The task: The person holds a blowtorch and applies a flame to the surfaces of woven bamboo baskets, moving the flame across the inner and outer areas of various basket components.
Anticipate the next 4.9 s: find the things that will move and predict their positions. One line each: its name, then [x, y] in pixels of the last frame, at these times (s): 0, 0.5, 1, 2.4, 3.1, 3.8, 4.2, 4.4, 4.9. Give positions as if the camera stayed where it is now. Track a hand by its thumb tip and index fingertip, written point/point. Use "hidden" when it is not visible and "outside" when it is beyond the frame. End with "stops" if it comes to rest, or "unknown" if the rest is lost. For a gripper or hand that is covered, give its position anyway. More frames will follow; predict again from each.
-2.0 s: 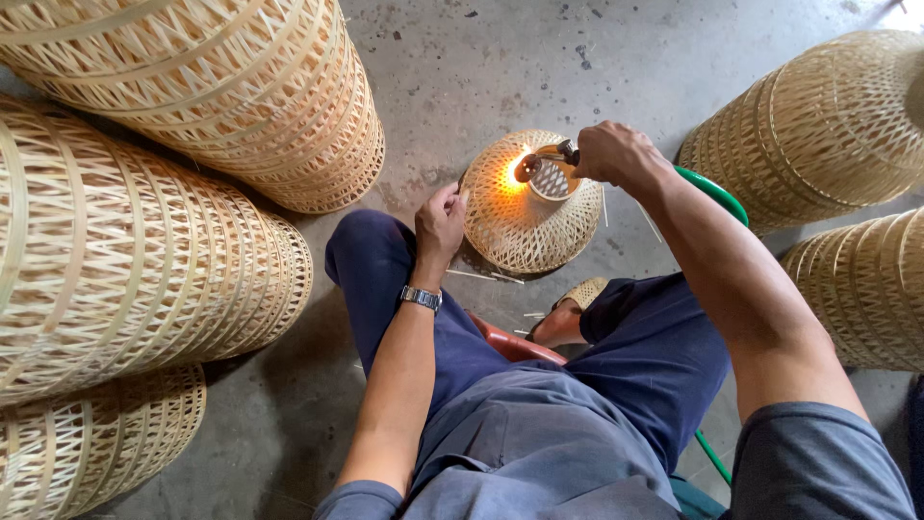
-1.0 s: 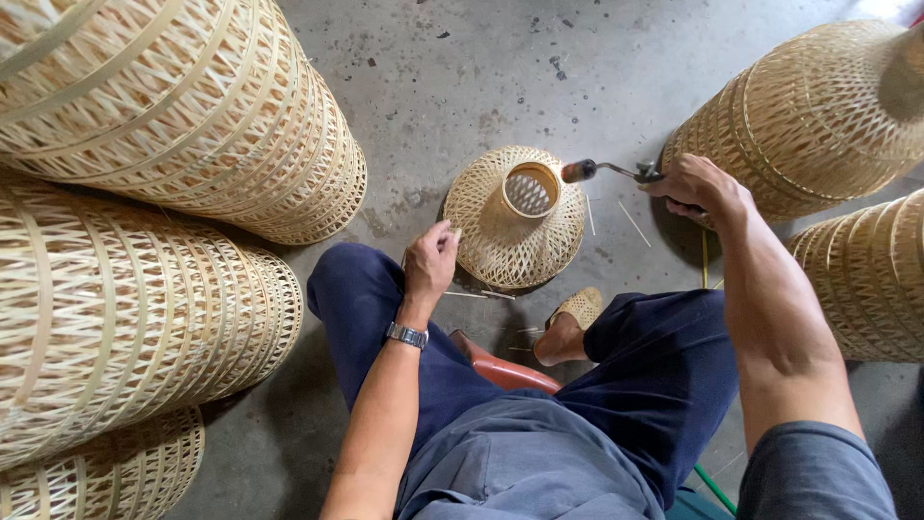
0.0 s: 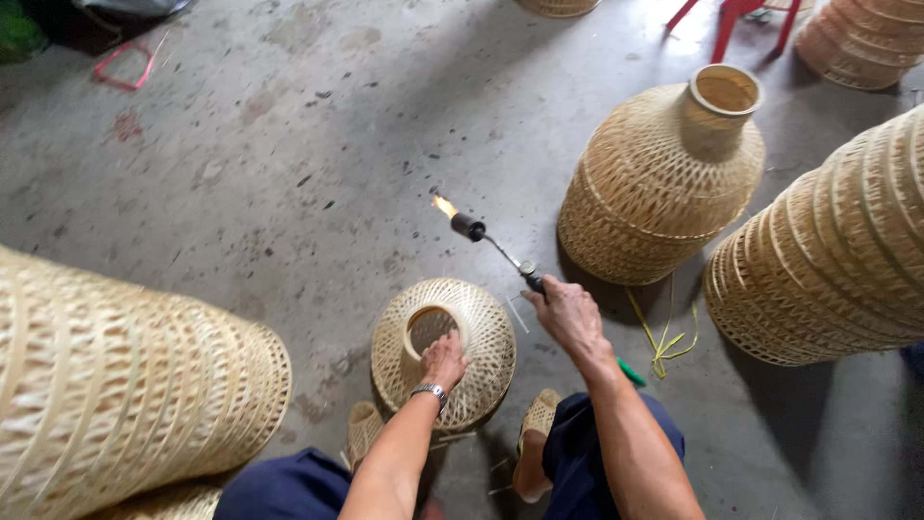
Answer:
gas blowtorch with green hose: [513, 260] [506, 261] [509, 261] [513, 260] [515, 264] [599, 237] [529, 385] [504, 412] [523, 426]
funnel-shaped woven bamboo basket: [442, 351] [445, 352] [447, 353] [451, 357] [451, 361] [429, 271] [393, 239] [354, 243] [327, 289]
left hand: [471, 359]/[456, 339] [454, 354]/[452, 347] [454, 356]/[453, 348] [459, 360]/[454, 356] [448, 363]/[448, 355] [395, 293]/[382, 292] [337, 304]/[350, 302] [301, 320]/[314, 313] [249, 361]/[264, 356]
right hand: [525, 294]/[545, 294] [521, 292]/[539, 292] [523, 294]/[539, 296] [526, 294]/[542, 295] [527, 294]/[545, 298] [609, 287]/[625, 289] [562, 448]/[585, 434] [546, 483]/[558, 458] [566, 488]/[570, 457]

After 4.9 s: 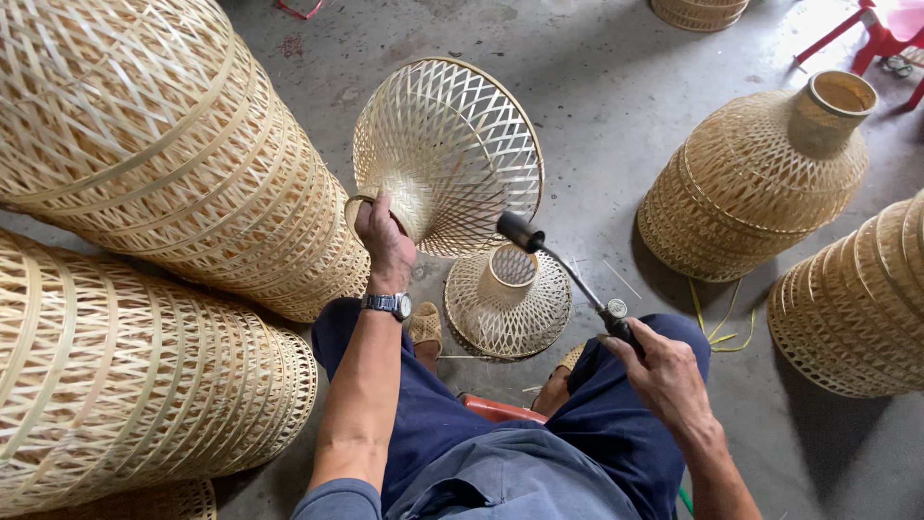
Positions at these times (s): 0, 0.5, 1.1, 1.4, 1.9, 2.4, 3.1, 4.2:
gas blowtorch with green hose: [583, 287] [596, 283] [590, 283] [608, 275] [600, 279] [605, 272] [602, 278] [568, 293]
funnel-shaped woven bamboo basket: [442, 162] [451, 162] [455, 165] [456, 161] [465, 164] [460, 161] [457, 158] [448, 166]
left hand: [380, 187]/[388, 192] [386, 187]/[395, 188] [386, 188]/[395, 185] [397, 190]/[404, 182] [404, 189]/[414, 180] [410, 196]/[416, 183] [401, 194]/[410, 185] [411, 198]/[414, 193]
right hand: [610, 341]/[619, 323] [620, 330]/[627, 324] [612, 327]/[624, 322] [622, 319]/[632, 316] [611, 330]/[620, 319] [614, 321]/[628, 320] [611, 332]/[615, 321] [591, 346]/[596, 331]

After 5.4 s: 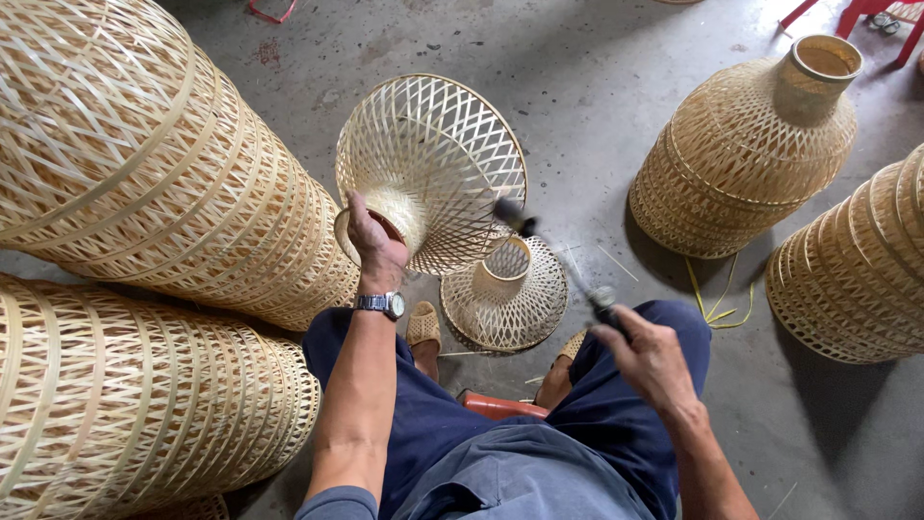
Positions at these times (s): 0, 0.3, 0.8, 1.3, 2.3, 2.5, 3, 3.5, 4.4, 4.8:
gas blowtorch with green hose: [575, 274] [581, 267] [576, 270] [553, 280] [583, 262] [553, 280] [572, 266] [586, 258] [591, 223] [648, 185]
funnel-shaped woven bamboo basket: [427, 178] [424, 158] [424, 162] [423, 165] [419, 163] [420, 160] [427, 158] [424, 148] [436, 115] [425, 129]
left hand: [357, 193]/[372, 188] [368, 199]/[383, 191] [381, 197]/[391, 193] [377, 196]/[383, 183] [389, 194]/[394, 182] [379, 199]/[388, 187] [397, 203]/[401, 189] [404, 209]/[405, 201] [424, 231]/[432, 222] [406, 233]/[406, 235]
right hand: [604, 325]/[606, 315] [596, 323]/[601, 313] [600, 319]/[607, 315] [584, 331]/[589, 312] [600, 313]/[608, 309] [586, 331]/[591, 313] [595, 325]/[598, 305] [605, 310]/[613, 303] [634, 284]/[627, 264] [681, 247]/[684, 224]

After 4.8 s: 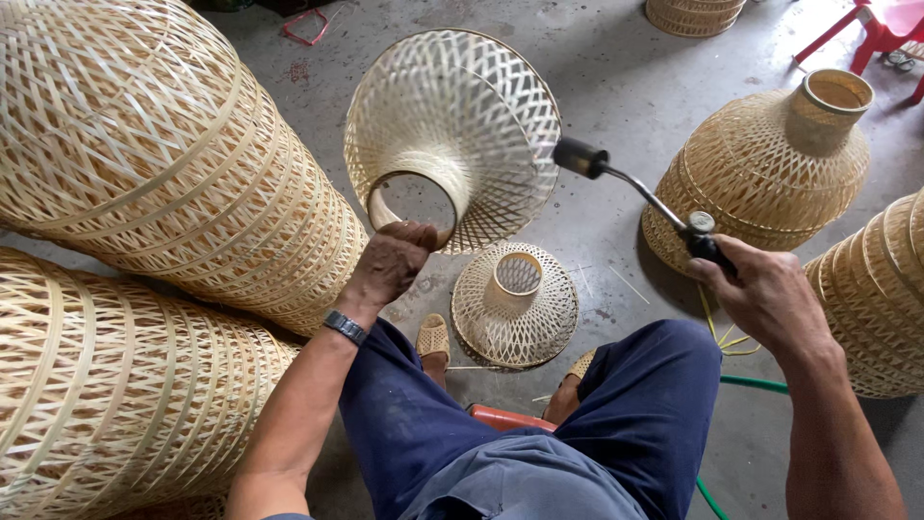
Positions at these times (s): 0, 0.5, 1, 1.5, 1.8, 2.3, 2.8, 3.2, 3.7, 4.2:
gas blowtorch with green hose: [661, 207] [658, 248] [653, 245] [626, 271] [641, 278] [667, 290] [677, 289] [653, 281] [640, 244] [650, 214]
funnel-shaped woven bamboo basket: [448, 144] [444, 158] [436, 144] [424, 143] [414, 151] [412, 150] [405, 160] [407, 171] [419, 166] [428, 177]
left hand: [424, 242]/[424, 244] [388, 230]/[391, 223] [383, 206]/[389, 194] [347, 200]/[350, 204] [344, 223]/[358, 217] [363, 221]/[372, 220] [314, 206]/[327, 205] [296, 190]/[313, 184] [306, 191]/[323, 203] [331, 221]/[345, 216]
right hand: [693, 267]/[695, 246] [698, 303]/[704, 279] [691, 316]/[692, 289] [670, 338]/[667, 311] [681, 344]/[684, 321] [710, 345]/[716, 365] [722, 352]/[723, 369] [685, 342]/[689, 332] [665, 305]/[674, 294] [676, 277]/[680, 264]

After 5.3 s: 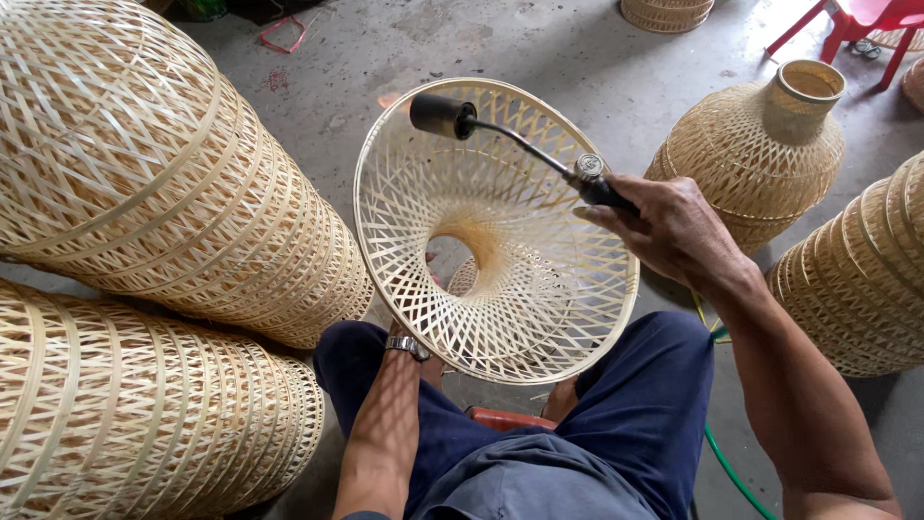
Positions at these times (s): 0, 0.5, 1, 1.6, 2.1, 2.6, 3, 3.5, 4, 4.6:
gas blowtorch with green hose: [544, 157] [648, 178] [637, 254] [581, 221] [550, 191] [595, 165] [670, 154] [660, 171] [657, 178] [675, 186]
funnel-shaped woven bamboo basket: [491, 234] [450, 215] [414, 196] [414, 194] [454, 197] [477, 228] [500, 269] [539, 308] [530, 285] [433, 205]
left hand: [426, 254]/[436, 249] [405, 251]/[413, 242] [327, 221]/[328, 209] [361, 188]/[359, 172] [413, 228]/[414, 211] [404, 386]/[404, 363] [400, 435]/[416, 413] [383, 302]/[424, 284] [399, 271]/[396, 242] [341, 193]/[338, 158]
right hand: [592, 214]/[602, 204] [692, 243]/[696, 233] [685, 303]/[702, 286] [623, 285]/[632, 272] [600, 252]/[620, 242] [631, 249]/[634, 221] [661, 215]/[672, 246] [661, 241]/[677, 245] [666, 245]/[684, 239] [717, 244]/[718, 234]

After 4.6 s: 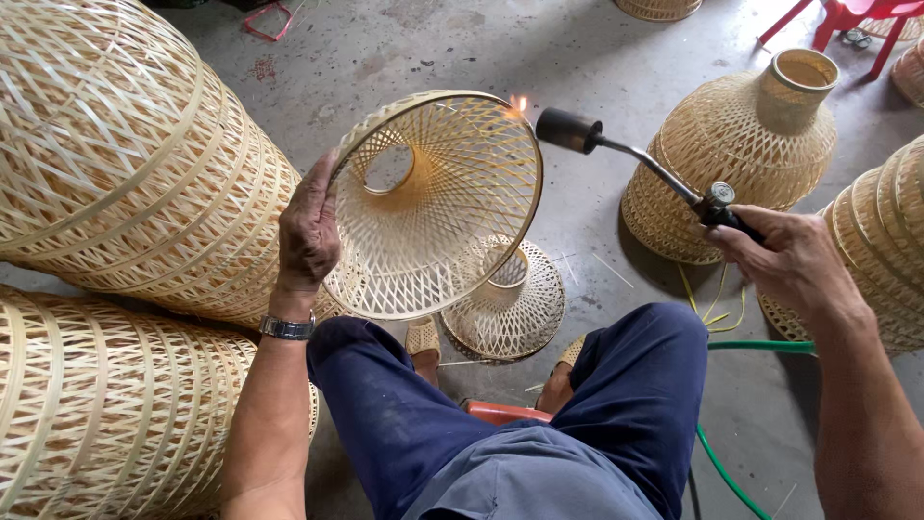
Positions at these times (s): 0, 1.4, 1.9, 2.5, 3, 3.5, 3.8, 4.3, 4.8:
gas blowtorch with green hose: [670, 178] [515, 226] [544, 255] [533, 225] [532, 248] [572, 232] [540, 222] [639, 207] [567, 197]
funnel-shaped woven bamboo basket: [427, 201] [498, 114] [436, 108] [459, 107] [465, 109] [444, 115] [457, 119] [456, 134] [502, 151]
left hand: [333, 190]/[329, 155] [341, 163]/[322, 123] [300, 155]/[275, 114] [311, 171]/[282, 132] [319, 177]/[291, 142] [322, 187]/[294, 158] [340, 194]/[317, 166] [353, 211]/[330, 184] [390, 224]/[370, 197]
right hand: [713, 235]/[714, 225] [571, 271]/[568, 254] [593, 303]/[592, 287] [566, 271]/[580, 266] [566, 298]/[581, 288] [606, 277]/[615, 269] [582, 262]/[593, 260] [664, 267]/[671, 263] [588, 247]/[612, 250]

